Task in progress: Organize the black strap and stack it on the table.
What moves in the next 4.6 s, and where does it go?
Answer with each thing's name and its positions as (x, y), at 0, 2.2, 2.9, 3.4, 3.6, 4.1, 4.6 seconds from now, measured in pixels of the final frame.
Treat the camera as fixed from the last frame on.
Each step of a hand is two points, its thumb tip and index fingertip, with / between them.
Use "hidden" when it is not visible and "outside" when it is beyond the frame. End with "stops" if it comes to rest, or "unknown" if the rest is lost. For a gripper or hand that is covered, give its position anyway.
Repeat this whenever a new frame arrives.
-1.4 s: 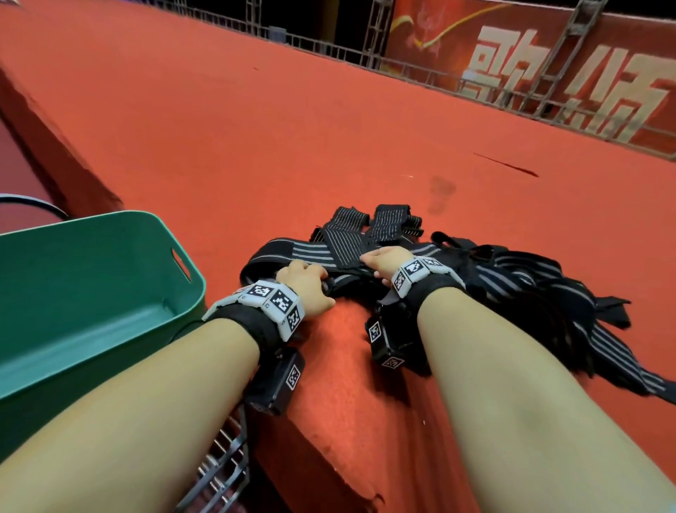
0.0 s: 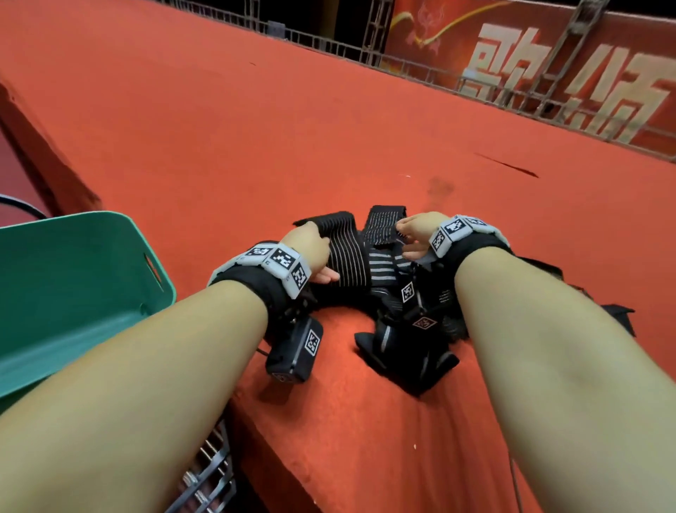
black strap with thin white pinstripes: (341, 250) (342, 276) (405, 267) (632, 418) (536, 423) (415, 477) (364, 408)
black strap with thin white pinstripes: (384, 226) (379, 231) (592, 219) outside outside (566, 488) outside
left hand: (327, 235)/(331, 243) (330, 268)/(320, 276) (409, 243)/(420, 252) outside (655, 393)/outside (439, 477)/(425, 420) outside/(445, 488)
right hand: (395, 227)/(395, 230) (394, 240)/(399, 228) (617, 176)/(652, 190) outside outside (573, 428)/(557, 427) outside

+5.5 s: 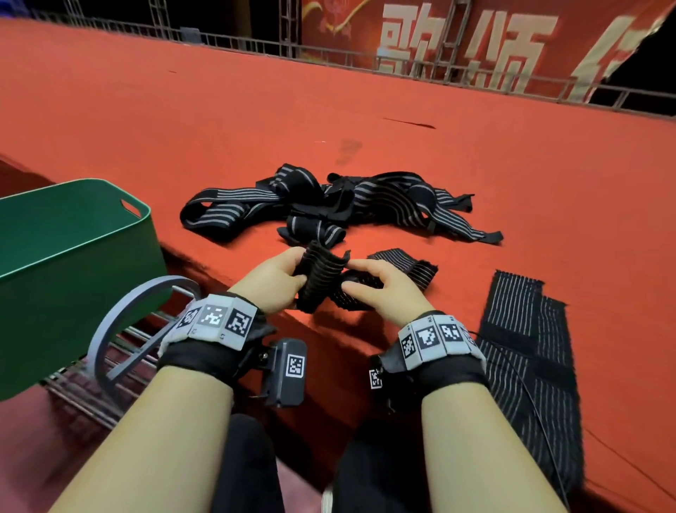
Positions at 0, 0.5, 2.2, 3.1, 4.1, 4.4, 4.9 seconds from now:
black strap with thin white pinstripes: (319, 275) (315, 275) (341, 264) (326, 296) (332, 261) (344, 253) (334, 253)
black strap with thin white pinstripes: (399, 270) (394, 271) (364, 291) (355, 289) (382, 238) (362, 234) (355, 260)
left hand: (305, 276)/(324, 263) (299, 278)/(320, 263) (304, 274)/(324, 260) (335, 272)/(350, 247) (321, 223)/(328, 214) (321, 213)/(326, 210) (312, 205)/(305, 202)
right hand: (344, 283)/(343, 259) (335, 283)/(334, 264) (364, 265)/(357, 264) (344, 275)/(349, 276) (404, 236)/(397, 218) (374, 227)/(361, 209) (365, 229)/(352, 212)

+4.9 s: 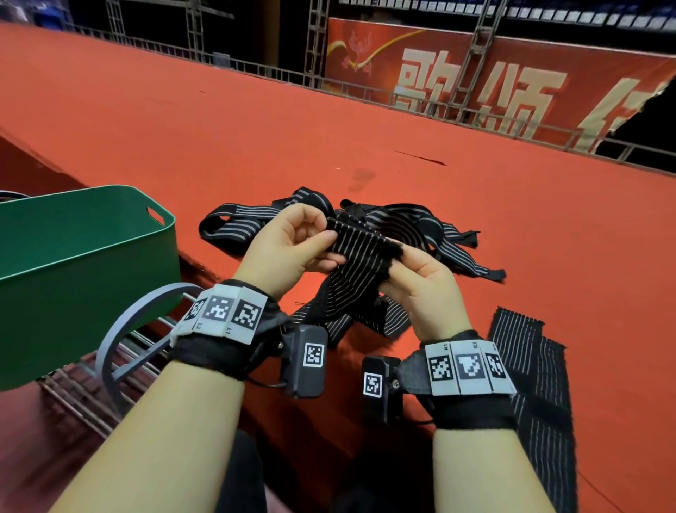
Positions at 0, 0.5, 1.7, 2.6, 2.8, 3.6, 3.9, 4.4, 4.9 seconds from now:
black strap with thin white pinstripes: (349, 277) (347, 279) (348, 279) (373, 275) (375, 299) (472, 363) (456, 354) (464, 328) (482, 345)
black strap with thin white pinstripes: (368, 286) (364, 292) (361, 286) (376, 279) (379, 305) (477, 366) (461, 357) (470, 335) (489, 351)
left hand: (333, 231)/(328, 228) (328, 234)/(336, 214) (327, 261)/(341, 258) (352, 275)/(361, 259) (353, 295)/(360, 287) (464, 355)/(452, 353) (453, 384)/(437, 355) (424, 382)/(431, 351) (443, 379)/(444, 372)
right hand: (379, 257)/(368, 241) (378, 259)/(364, 241) (375, 234)/(362, 223) (445, 119)/(431, 110) (464, 150)/(459, 142) (537, 295)/(533, 285) (533, 284)/(530, 275) (571, 236)/(564, 222) (581, 261)/(574, 248)

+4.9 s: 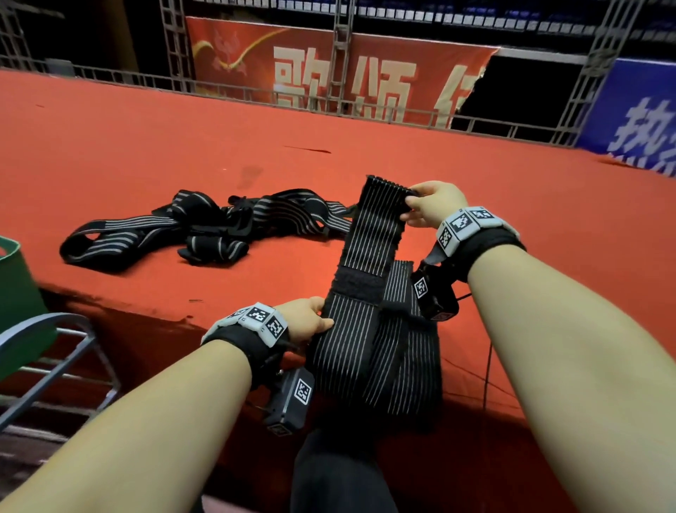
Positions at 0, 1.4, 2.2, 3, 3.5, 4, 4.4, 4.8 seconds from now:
black strap with thin white pinstripes: (359, 286) (368, 326) stops
black strap with thin white pinstripes: (362, 288) (363, 318) hidden hidden hidden hidden hidden hidden
black wrap with wide grey stripes: (330, 220) (330, 220) (330, 220) (303, 204) (323, 176) (275, 159) (221, 148) (209, 186)
left hand: (331, 320)/(334, 316) (339, 282)/(337, 282) (271, 232)/(269, 228) (267, 229)/(268, 229) (265, 222)/(265, 223) (273, 208)/(252, 194) (248, 174)/(234, 176) (220, 160)/(230, 160)
right hand: (408, 201)/(405, 193) (387, 239)/(389, 234) (322, 207)/(320, 206) (317, 228)/(318, 227) (347, 184)/(348, 184) (312, 143)/(300, 149) (272, 104)/(264, 122) (289, 194)/(266, 184)

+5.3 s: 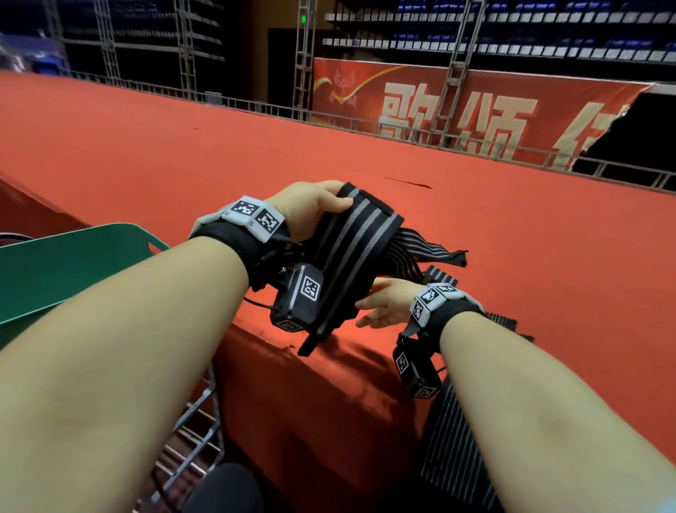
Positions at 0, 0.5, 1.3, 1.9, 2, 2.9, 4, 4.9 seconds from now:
black wrap with wide grey stripes: (349, 254) (331, 286) (342, 293) (340, 297) (338, 298) (330, 277) (284, 319) (275, 310)
black wrap with wide grey stripes: (329, 279) (329, 279) (329, 279) (329, 279) (329, 279) (329, 279) (329, 279) (320, 258)
left hand: (349, 206)/(366, 202) (315, 258)/(316, 252) (351, 216)/(349, 215) (346, 214)/(342, 216) (346, 206)/(345, 211) (337, 208)/(348, 205) (279, 238)/(280, 235) (266, 256)/(267, 252)
right hand: (351, 310)/(349, 301) (402, 247)/(394, 218) (395, 201)/(404, 176) (380, 199)/(377, 199) (379, 200)/(377, 201) (376, 184)/(373, 185) (361, 258)/(360, 257) (338, 250)/(336, 249)

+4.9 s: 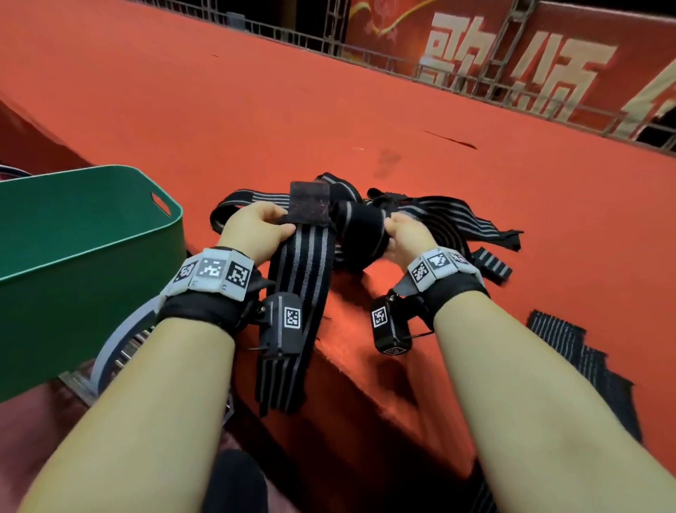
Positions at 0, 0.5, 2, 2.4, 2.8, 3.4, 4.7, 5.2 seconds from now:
black wrap with wide grey stripes: (300, 291) (318, 309) (292, 318) (307, 307) (323, 325) (335, 319) (320, 340) (309, 326)
black wrap with wide grey stripes: (359, 233) (406, 317) (399, 298) (398, 320) (360, 345) (361, 340) (348, 353) (356, 346)
left hand: (294, 227)/(297, 223) (312, 254)/(319, 248) (282, 265)/(280, 250) (292, 263)/(294, 237) (328, 268)/(336, 245) (336, 275)/(349, 245) (342, 286)/(371, 259) (324, 221)/(347, 193)
right hand: (382, 224)/(378, 222) (462, 274)/(451, 274) (414, 276)/(407, 264) (414, 265)/(408, 264) (342, 269)/(344, 257) (380, 257)/(385, 251) (381, 246)/(382, 257) (377, 178)/(383, 186)

